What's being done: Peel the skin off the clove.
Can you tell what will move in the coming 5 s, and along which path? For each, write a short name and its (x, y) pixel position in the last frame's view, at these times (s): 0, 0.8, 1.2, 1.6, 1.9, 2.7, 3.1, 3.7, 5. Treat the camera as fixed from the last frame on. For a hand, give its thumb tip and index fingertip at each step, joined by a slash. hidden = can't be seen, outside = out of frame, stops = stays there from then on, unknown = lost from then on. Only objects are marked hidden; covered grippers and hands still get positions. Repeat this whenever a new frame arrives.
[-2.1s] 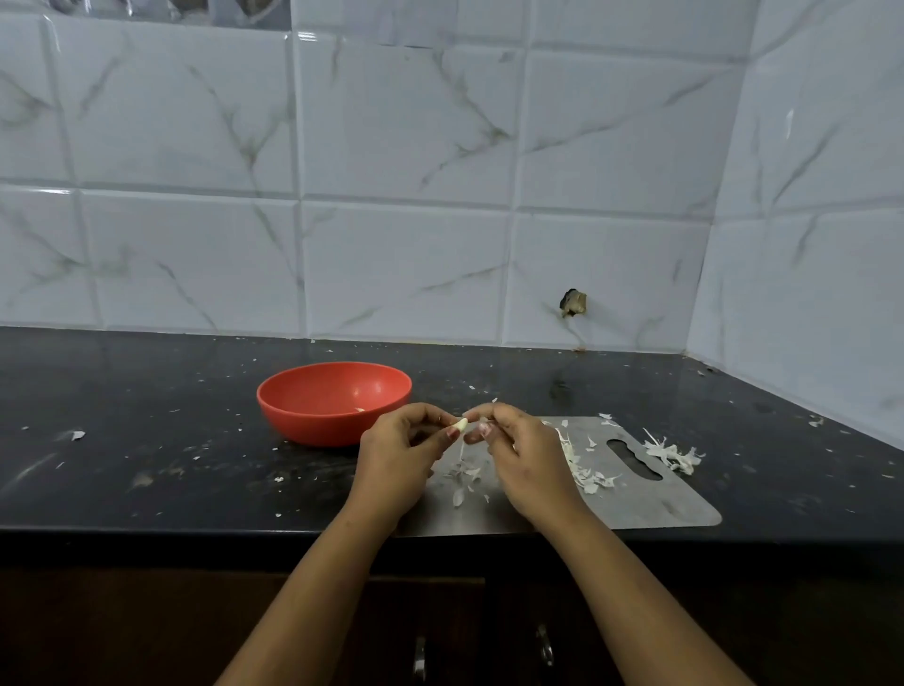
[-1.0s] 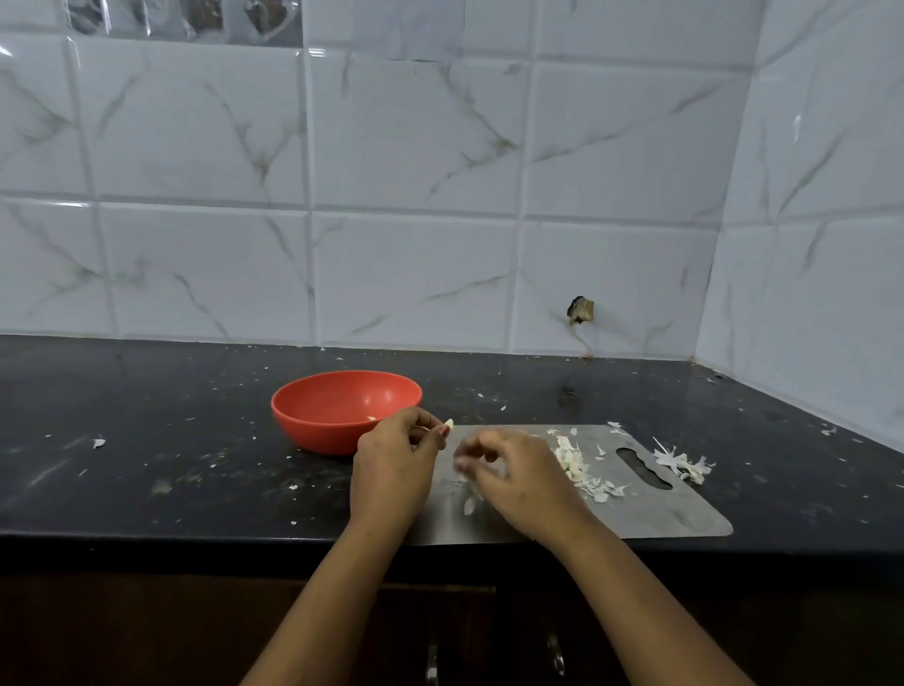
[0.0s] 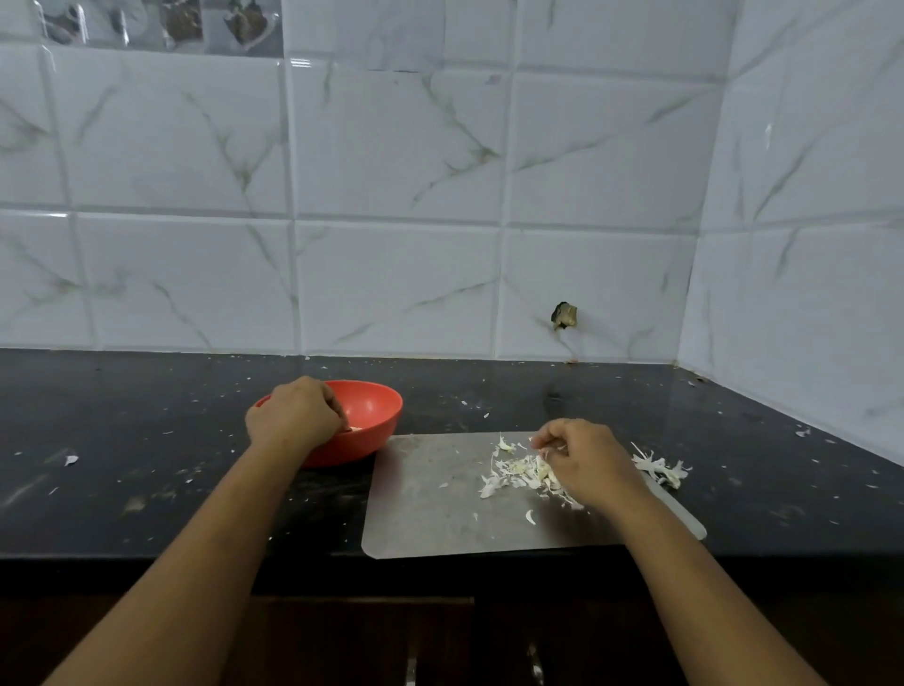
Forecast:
small garlic clove: hidden hidden hidden hidden (518, 440) (449, 467) (445, 461) hidden hidden
left hand: (334, 417)/(345, 415) (463, 438)/(458, 449) (478, 472)/(482, 471) (458, 479)/(470, 473) (477, 469)/(469, 463) (454, 470)/(448, 466) (444, 470)/(444, 466) (467, 453)/(488, 446) (437, 473)/(447, 464)
right hand: (547, 447)/(529, 447) (580, 465)/(540, 450) (568, 464)/(549, 462) (564, 436)/(543, 443) (519, 440)/(508, 437) (479, 440)/(458, 450) (442, 467)/(432, 454) (508, 465)/(502, 462) (465, 487)/(463, 481)

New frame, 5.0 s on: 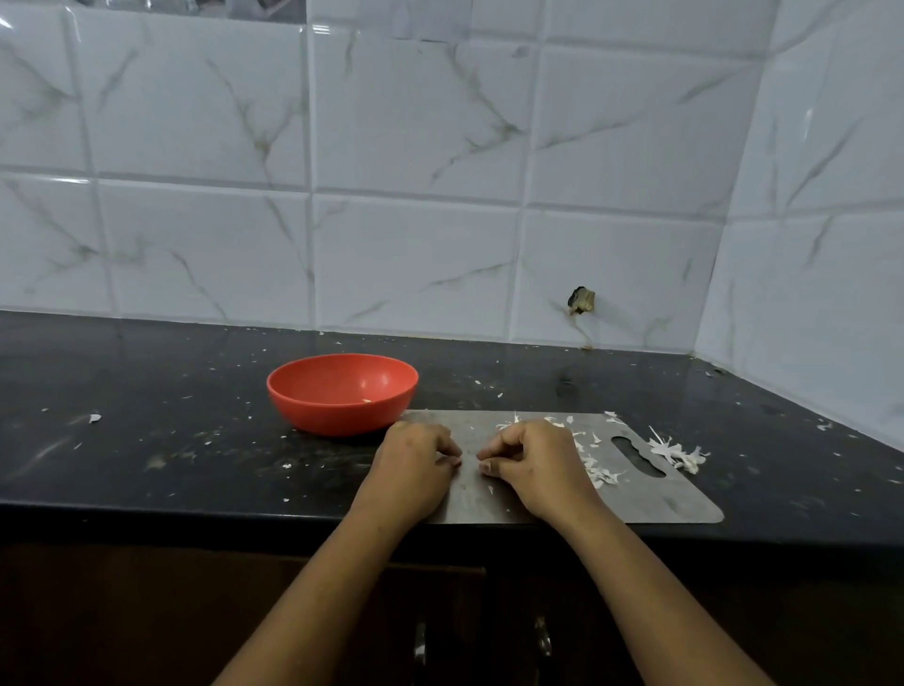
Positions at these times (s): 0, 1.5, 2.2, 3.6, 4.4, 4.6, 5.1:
left hand: (452, 447)/(462, 439) (445, 437)/(459, 428) (461, 432)/(459, 441) (471, 435)/(465, 468) (458, 429)/(471, 442) (449, 418)/(459, 422) (464, 439)/(477, 436)
right hand: (479, 461)/(477, 456) (485, 455)/(476, 445) (468, 437)/(481, 433) (474, 436)/(495, 434) (470, 432)/(480, 421) stops

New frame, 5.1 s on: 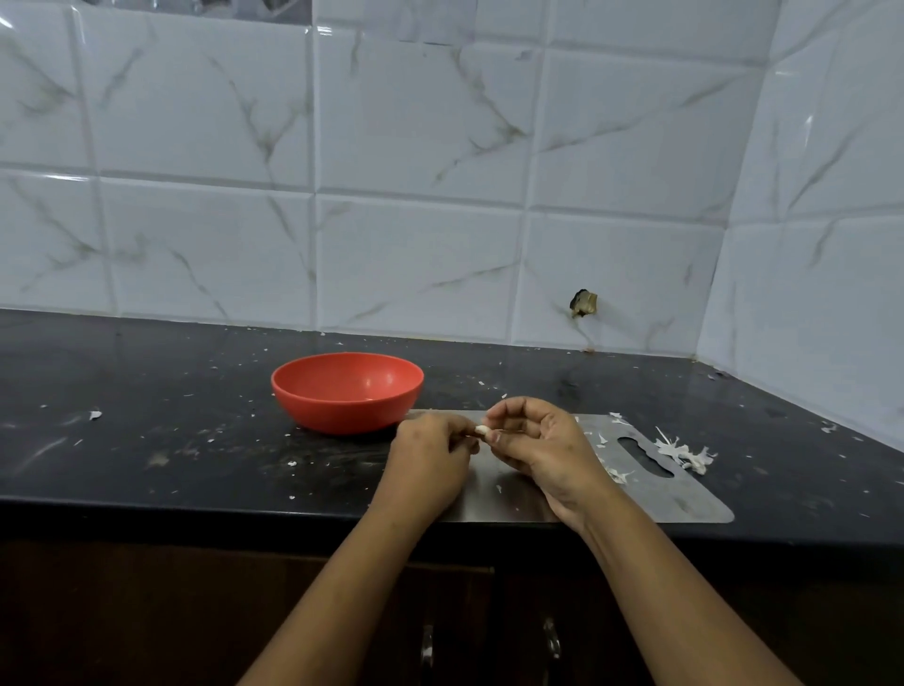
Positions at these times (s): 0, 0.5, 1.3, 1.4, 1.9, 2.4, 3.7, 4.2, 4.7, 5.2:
small garlic clove: (482, 430) (477, 425) (482, 432) (483, 430) (501, 415) (493, 422) (486, 424) stops
left hand: (471, 438)/(485, 435) (478, 428)/(475, 426) (477, 423)/(479, 424) (479, 422)/(478, 422) (505, 451)/(502, 451) (478, 430)/(490, 436) (480, 412)/(479, 414) (476, 419)/(484, 416) (470, 424)/(482, 411) (479, 417)/(477, 416)
right hand: (481, 437)/(484, 418) (480, 433)/(480, 421) (483, 433)/(489, 422) (485, 431)/(490, 421) (504, 417)/(513, 407) (493, 418)/(496, 410) (488, 423)/(474, 421) stops

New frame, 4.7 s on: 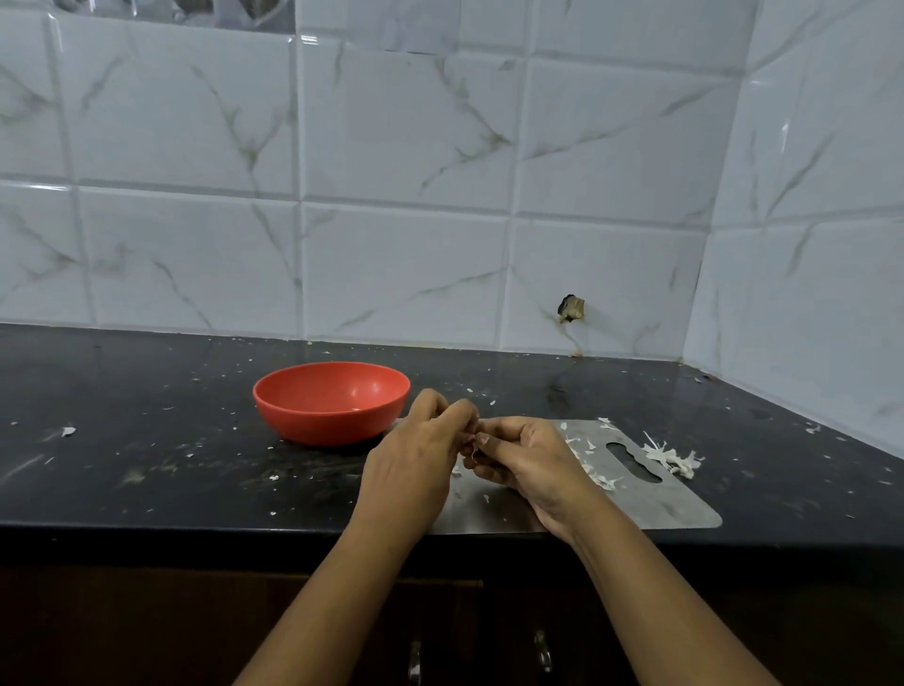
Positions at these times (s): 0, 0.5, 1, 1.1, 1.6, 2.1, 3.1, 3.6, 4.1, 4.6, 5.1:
small garlic clove: (473, 434) (471, 437) (471, 436) (471, 435) (481, 429) (494, 421) (472, 434) (474, 432) (492, 421) (471, 428) (469, 429)
left hand: (457, 433)/(469, 420) (465, 426)/(463, 424) (463, 422)/(466, 421) (462, 421)/(467, 423) (465, 426)/(474, 427) (453, 438)/(456, 436) (467, 427)/(465, 426) (468, 422)/(469, 422) (451, 438)/(458, 427) (468, 425)/(472, 426) (451, 419)/(460, 425)
right hand: (470, 436)/(455, 433) (473, 435)/(457, 429) (471, 437)/(459, 431) (472, 436)/(458, 430) (482, 428)/(468, 426) (494, 419)/(481, 413) (472, 430)/(460, 433) (476, 425)/(464, 423) (491, 420)/(471, 412) (475, 425)/(468, 429) (472, 431)/(453, 444)

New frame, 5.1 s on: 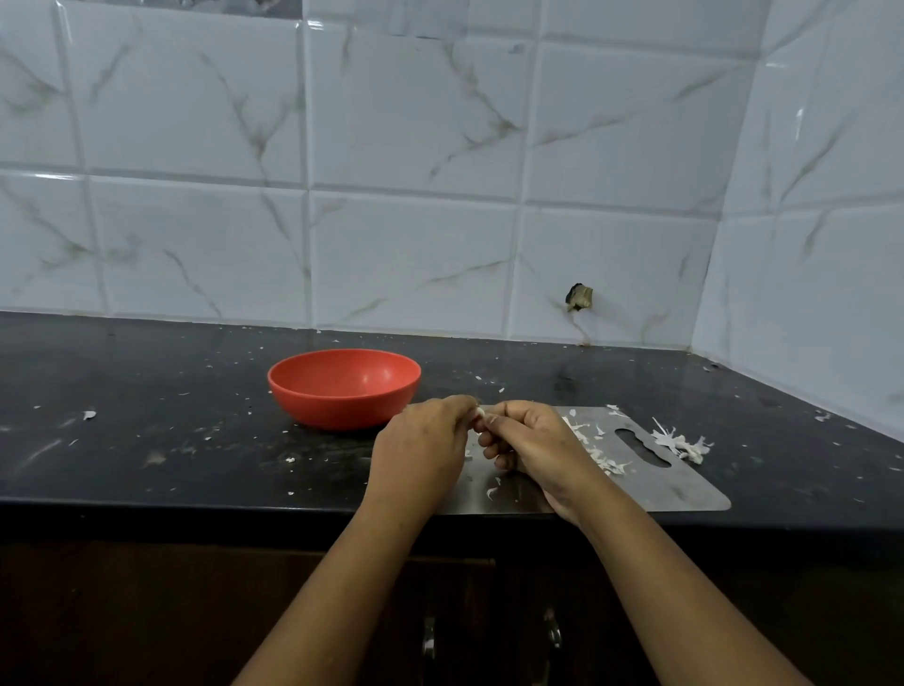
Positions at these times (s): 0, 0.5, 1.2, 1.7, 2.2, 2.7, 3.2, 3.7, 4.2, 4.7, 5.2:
small garlic clove: (480, 413) (482, 414) (480, 413) (458, 407) (466, 416) (482, 421) (481, 419) (481, 424) (457, 414) (444, 414) (463, 422)
left hand: (463, 403)/(471, 409) (467, 413)/(475, 434) (473, 407)/(481, 409) (455, 409)/(462, 403) (469, 421)/(460, 408) (480, 425)/(476, 417) (477, 421)/(485, 411) (479, 429)/(478, 422) (464, 413)/(461, 408) (441, 408)/(442, 418) (455, 422)/(459, 419)
right hand: (484, 416)/(465, 427) (486, 418)/(476, 433) (481, 414)/(470, 427) (499, 404)/(479, 423) (477, 419)/(462, 399) (476, 422)/(483, 422) (482, 417)/(476, 421) (487, 418)/(481, 428) (482, 420)/(474, 424) (517, 413)/(507, 421) (460, 421)/(460, 426)

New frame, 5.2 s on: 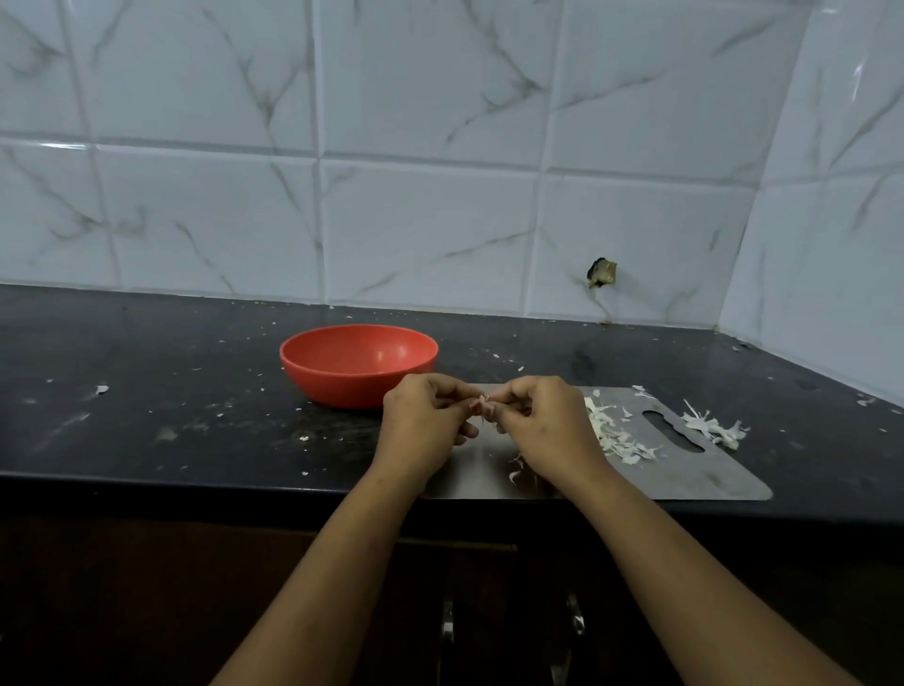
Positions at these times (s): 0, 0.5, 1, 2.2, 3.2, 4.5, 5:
small garlic clove: (483, 402) (485, 410) (486, 404) (476, 393) (490, 404) (473, 382) hidden
left hand: (475, 402)/(480, 399) (480, 409)/(486, 406) (476, 402)/(483, 399) (470, 391)/(488, 388) (487, 409)/(489, 405) (471, 384)/(476, 372) (385, 354)/(384, 353)
right hand: (481, 401)/(480, 406) (492, 408)/(481, 415) (493, 403)/(487, 413) (506, 390)/(500, 418) (499, 404)/(490, 410) (492, 388)/(478, 398) (482, 394)/(496, 403)

